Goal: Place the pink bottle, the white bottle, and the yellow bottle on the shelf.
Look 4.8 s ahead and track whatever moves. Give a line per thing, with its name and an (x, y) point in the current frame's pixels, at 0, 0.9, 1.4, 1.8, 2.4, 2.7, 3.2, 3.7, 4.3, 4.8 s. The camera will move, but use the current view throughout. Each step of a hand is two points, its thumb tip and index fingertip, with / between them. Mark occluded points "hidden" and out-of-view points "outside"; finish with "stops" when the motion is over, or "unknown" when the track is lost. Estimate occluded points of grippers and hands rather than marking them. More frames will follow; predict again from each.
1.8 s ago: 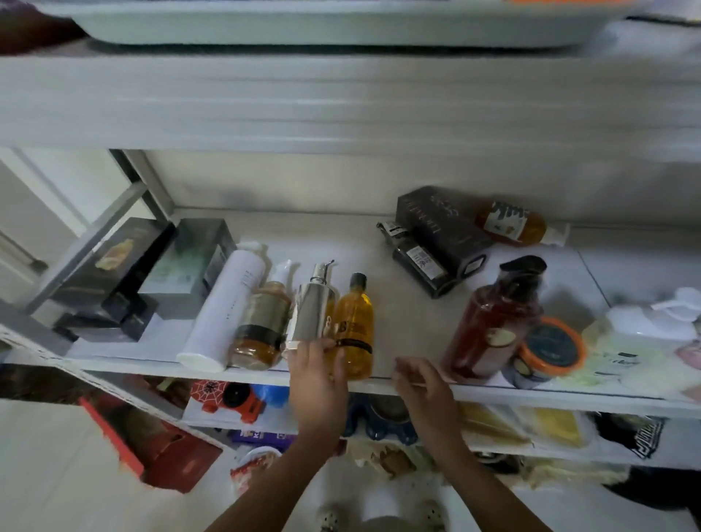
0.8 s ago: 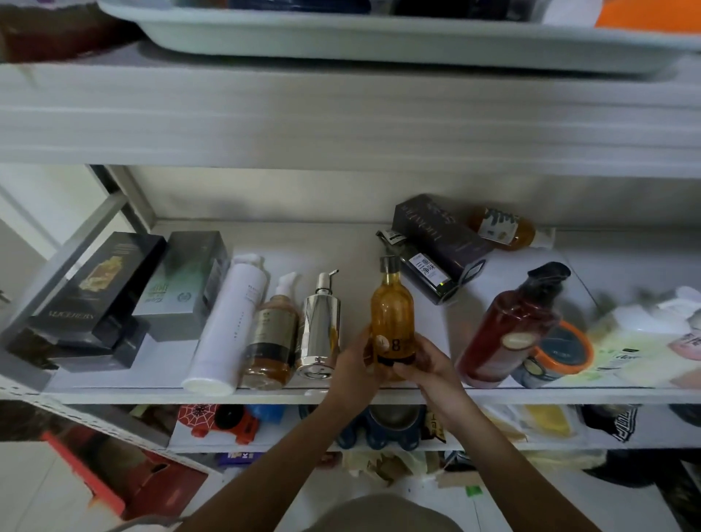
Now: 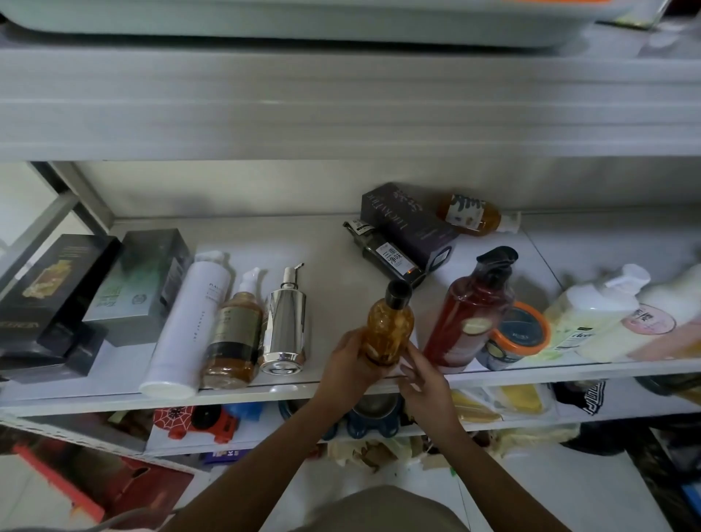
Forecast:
yellow bottle with black cap: (388, 327) (401, 333) (402, 333) stops
silver pump bottle: (285, 325) (285, 325) (285, 325) (285, 325) (287, 316) (292, 320) (318, 317) (326, 336) (328, 332) (323, 320)
left hand: (393, 365)/(375, 331) (402, 371)/(389, 341) (405, 371)/(391, 341) (303, 375)/(310, 380) (275, 401)/(287, 382) (283, 359)/(269, 340) (320, 361)/(313, 336) (343, 378)/(316, 345) (335, 373)/(319, 334) (321, 344)/(316, 357)
right hand: (401, 380)/(402, 338) (419, 396)/(416, 356) (418, 397)/(416, 361) (380, 391)/(367, 385) (268, 332)/(288, 346) (278, 336)/(292, 351) (316, 363)/(314, 344) (337, 380)/(336, 343) (341, 370)/(346, 333) (348, 360)/(348, 333)

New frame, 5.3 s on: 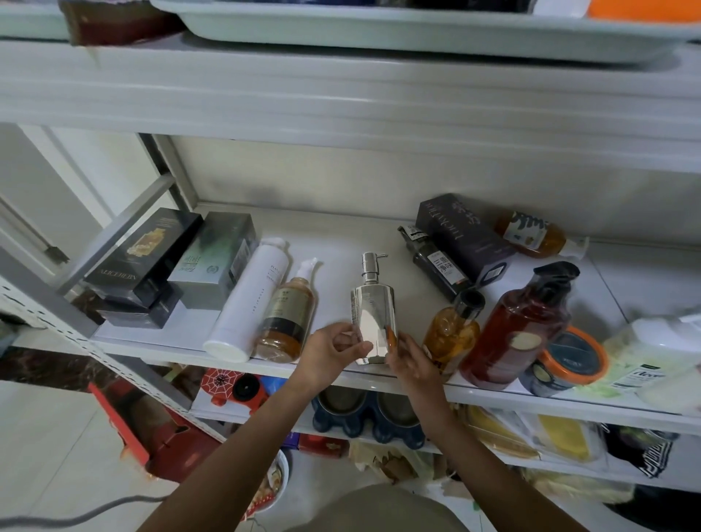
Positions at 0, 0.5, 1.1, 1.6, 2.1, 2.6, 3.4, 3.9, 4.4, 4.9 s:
silver pump bottle: (373, 315) (368, 316) (380, 321) (388, 328) (392, 331) (401, 330) stops
brown bottle with white pump and dark label: (287, 316) (287, 316) (287, 316) (287, 316) (287, 316) (287, 316) (291, 306) (303, 309) (309, 313) (324, 311)
left hand: (371, 344)/(366, 334) (379, 355)/(355, 324) (381, 366)/(373, 334) (386, 365)/(377, 328) (386, 371)/(382, 335) (391, 364)/(390, 339) (289, 323)/(284, 317) (292, 325)/(287, 320) (303, 342)/(299, 326) (322, 359)/(312, 319)
right hand: (385, 355)/(384, 338) (358, 373)/(382, 344) (360, 368)/(377, 340) (390, 386)/(405, 343) (407, 399)/(405, 360) (419, 404)/(412, 361) (378, 398)/(370, 389) (303, 332)/(300, 336) (301, 343)/(309, 337) (328, 359)/(330, 328)

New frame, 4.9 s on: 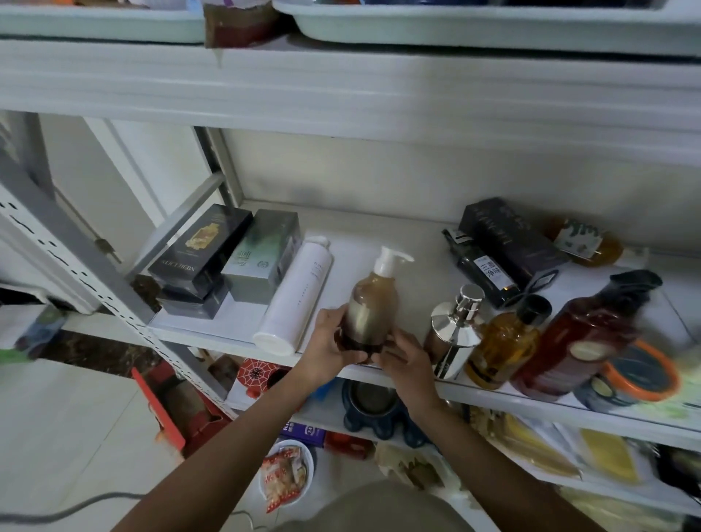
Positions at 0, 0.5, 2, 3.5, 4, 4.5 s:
brown bottle with white pump and dark label: (370, 310) (377, 320) (396, 329) stops
tall white pump bottle: (295, 296) (295, 296) (295, 296) (310, 295) (319, 278) (328, 282)
left hand: (370, 357)/(360, 317) (379, 361)/(365, 320) (395, 367)/(380, 329) (309, 337)/(317, 333) (317, 350)/(322, 314) (331, 351)/(319, 309)
right hand: (375, 358)/(378, 326) (382, 380)/(398, 334) (411, 392)/(415, 353) (308, 339)/(315, 329) (307, 346)/(327, 315) (306, 348)/(337, 317)

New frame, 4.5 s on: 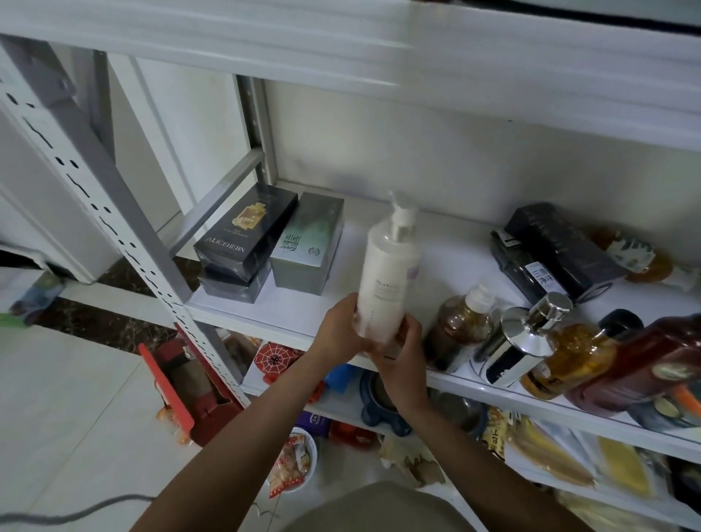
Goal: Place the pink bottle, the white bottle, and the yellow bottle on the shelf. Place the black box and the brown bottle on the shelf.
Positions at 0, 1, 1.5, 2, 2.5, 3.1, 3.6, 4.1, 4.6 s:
tall white pump bottle: (387, 276) (400, 284) (406, 285) (413, 289) (411, 292) (412, 291) (440, 268) stops
left hand: (384, 348)/(369, 303) (378, 347)/(366, 316) (385, 347)/(376, 305) (391, 351)/(385, 309) (392, 353)/(389, 315) (387, 352)/(385, 312) (411, 166)/(397, 131) (543, 194)/(515, 152) (528, 255)/(497, 218)
right hand: (360, 343)/(392, 313) (393, 371)/(403, 330) (396, 379)/(413, 329) (406, 384)/(415, 341) (403, 388)/(417, 344) (409, 383)/(412, 345) (626, 232)/(602, 202) (656, 218)/(621, 197) (614, 276)/(595, 275)

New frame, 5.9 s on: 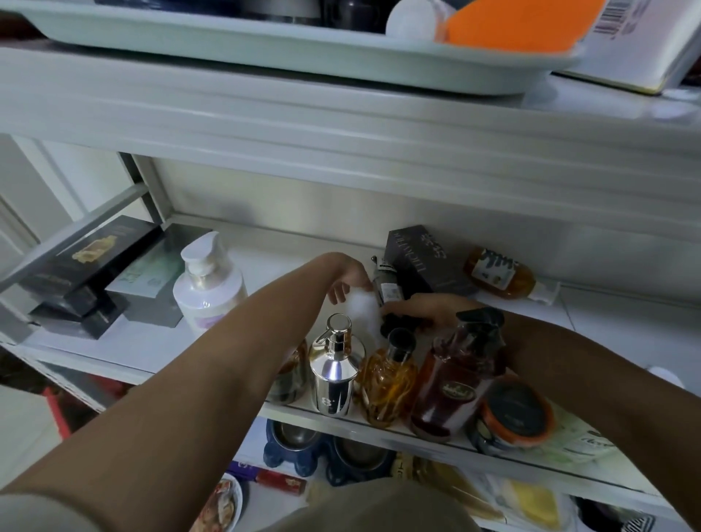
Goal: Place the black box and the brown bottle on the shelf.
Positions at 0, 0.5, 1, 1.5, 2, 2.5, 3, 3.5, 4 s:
black pump bottle with white labels: (391, 296) (396, 278) (389, 248) (379, 268) (337, 347) (283, 391) (67, 359) (178, 312) (214, 327)
left hand: (373, 286)/(354, 284) (377, 250)/(352, 261) (370, 220)/(378, 230) (363, 223)/(364, 240) (318, 286)/(339, 304) (256, 323)/(294, 350) (15, 329)/(84, 306) (142, 341)/(147, 294) (183, 361)/(195, 322)
right hand: (380, 313)/(389, 324) (392, 285)/(408, 297) (375, 244)/(387, 258) (343, 254)/(362, 286) (277, 384)/(297, 352) (182, 471)/(240, 393) outside/(6, 358) (142, 375)/(168, 338) (162, 386)/(201, 352)

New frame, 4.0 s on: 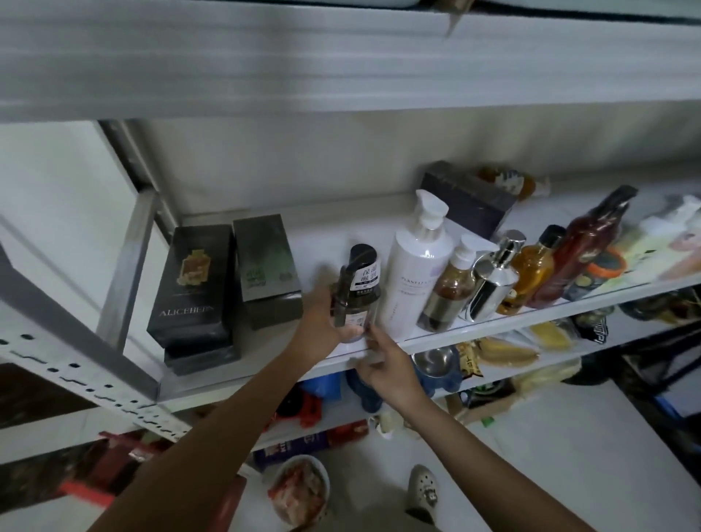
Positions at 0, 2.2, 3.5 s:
black pump bottle with white labels: (356, 296) (460, 293) (460, 293)
left hand: (363, 330)/(355, 294) (548, 145)/(516, 109) (516, 199)/(493, 174)
right hand: (354, 359)/(364, 319) (630, 159)/(617, 139) (564, 191)/(549, 173)

